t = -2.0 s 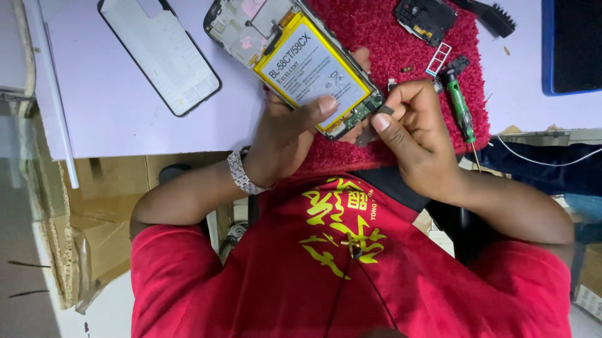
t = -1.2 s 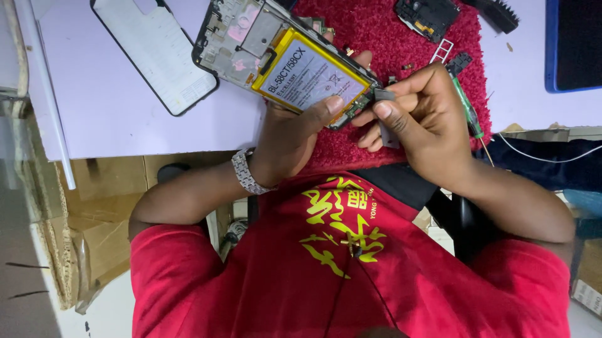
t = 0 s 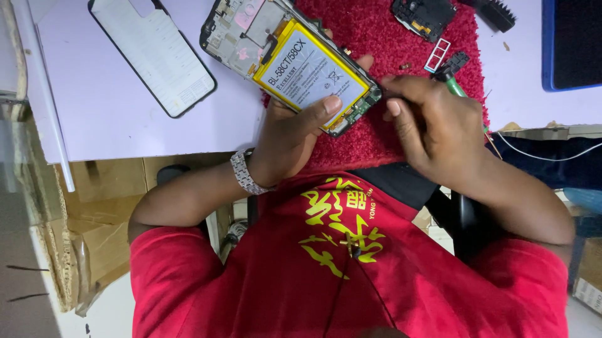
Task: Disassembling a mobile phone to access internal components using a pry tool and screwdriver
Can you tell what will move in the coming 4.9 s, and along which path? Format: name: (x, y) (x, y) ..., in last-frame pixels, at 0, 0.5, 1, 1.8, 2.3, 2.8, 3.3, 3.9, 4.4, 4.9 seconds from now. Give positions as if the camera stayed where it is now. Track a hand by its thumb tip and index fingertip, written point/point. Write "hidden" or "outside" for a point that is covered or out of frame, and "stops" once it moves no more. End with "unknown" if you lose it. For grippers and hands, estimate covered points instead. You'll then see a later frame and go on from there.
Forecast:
opened phone with yellow-edged battery: (291, 56) (290, 56) (291, 54) (297, 56) (287, 54) (284, 54) (282, 54) (286, 51) (277, 54) (283, 51)
flat gray metal pry tool: (388, 96) (398, 97) (410, 98) (377, 123) (378, 121) (378, 121) (376, 117) (371, 119) (372, 111) (371, 114)
left hand: (337, 102)/(326, 45) (336, 100)/(334, 48) (336, 102)/(329, 46) (323, 90)/(326, 41) (324, 89)/(321, 38) (324, 91)/(320, 38) (322, 90)/(312, 33) (321, 89)/(309, 33) (322, 91)/(309, 37) (322, 91)/(305, 31)
right hand: (395, 107)/(388, 82) (387, 122)/(370, 98) (419, 104)/(423, 100) (391, 134)/(391, 124) (385, 132)/(378, 123) (384, 131)/(377, 124) (383, 129)/(377, 121) (375, 125)/(372, 121) stops

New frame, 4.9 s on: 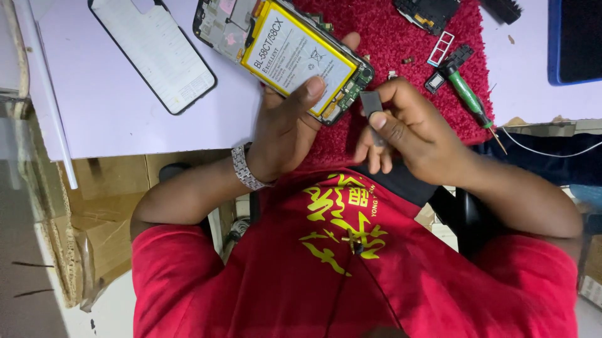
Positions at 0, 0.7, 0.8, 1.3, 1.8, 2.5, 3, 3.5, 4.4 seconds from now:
opened phone with yellow-edged battery: (282, 45) (276, 51) (276, 50) (276, 56) (280, 52) (293, 72) (349, 108) (324, 94) (324, 100)
flat gray metal pry tool: (373, 109) (373, 107) (373, 106) (381, 100) (390, 94) (375, 138) (437, 126) (418, 113) (390, 94)
left hand: (322, 86)/(305, 25) (322, 89)/(305, 31) (322, 89)/(304, 31) (326, 95)/(310, 36) (323, 91)/(309, 31) (332, 123)/(346, 107) (309, 78)/(349, 68) (372, 137)/(345, 47) (355, 125)/(349, 56)
right hand: (375, 117)/(371, 117) (373, 118)/(370, 116) (374, 119)/(371, 116) (417, 92)/(420, 77) (403, 104)/(411, 90) (376, 122)/(369, 112) (437, 93)/(420, 99) (373, 118)/(374, 115) (397, 91)/(391, 90)

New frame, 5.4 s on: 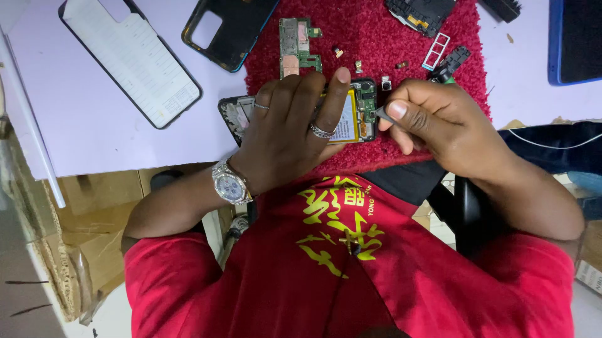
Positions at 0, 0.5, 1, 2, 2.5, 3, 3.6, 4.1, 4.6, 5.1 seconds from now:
opened phone with yellow-edged battery: (315, 115) (314, 115) (314, 111) (302, 107) (324, 122) (319, 143) (334, 132) stops
flat gray metal pry tool: (384, 114) (385, 114) (390, 99) (368, 140) (379, 131) (341, 84) (345, 78) (346, 77) (347, 78) (348, 82)
green-handled screwdriver: (450, 81) (450, 81) (457, 88) (477, 110) (499, 85) stops
left hand: (355, 126)/(342, 77) (353, 129)/(343, 75) (350, 131)/(345, 68) (345, 112)/(318, 62) (343, 168)/(314, 65) (306, 110)/(289, 73) (326, 112)/(318, 71) (326, 113)/(320, 71) (327, 115)/(321, 74) (328, 121)/(324, 75)
right hand: (390, 106)/(383, 130) (391, 107)/(385, 130) (402, 112)/(393, 102) (357, 155)/(372, 109) (352, 145)/(377, 149) (349, 91)/(351, 78) (358, 85)/(357, 67) (360, 84)/(358, 71) (362, 82)/(359, 70) (363, 89)/(360, 76)

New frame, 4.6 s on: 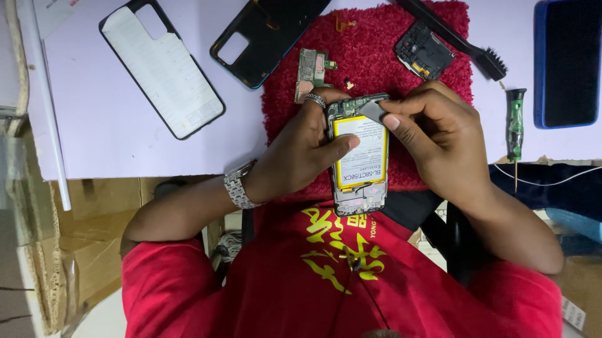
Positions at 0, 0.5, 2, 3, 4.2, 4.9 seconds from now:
flat gray metal pry tool: (373, 112) (375, 115) (378, 115) (396, 108) (389, 118) (381, 125)
left hand: (355, 141)/(350, 106) (355, 146)/(353, 108) (357, 149)/(358, 109) (345, 125)/(354, 108) (345, 125)/(352, 109) (347, 138)/(353, 111)
right hand: (387, 116)/(385, 106) (388, 122)/(386, 111) (391, 114)/(393, 111) (413, 106)/(416, 103) (406, 122)/(407, 121) (387, 140)/(390, 136)

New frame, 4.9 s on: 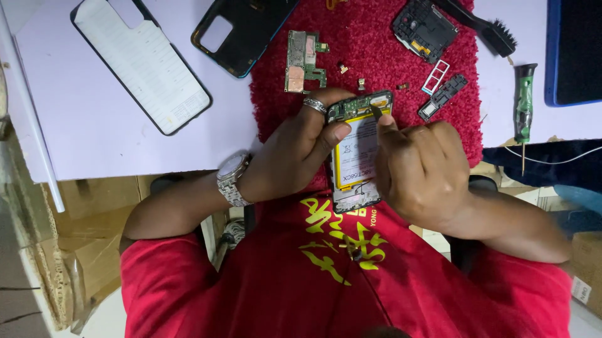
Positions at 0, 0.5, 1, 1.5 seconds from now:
flat gray metal pry tool: (377, 113) (379, 110) (384, 103) (390, 106)
right hand: (383, 129)/(386, 125) (391, 127)/(395, 131) (401, 109)/(399, 99) (403, 109)/(415, 101)

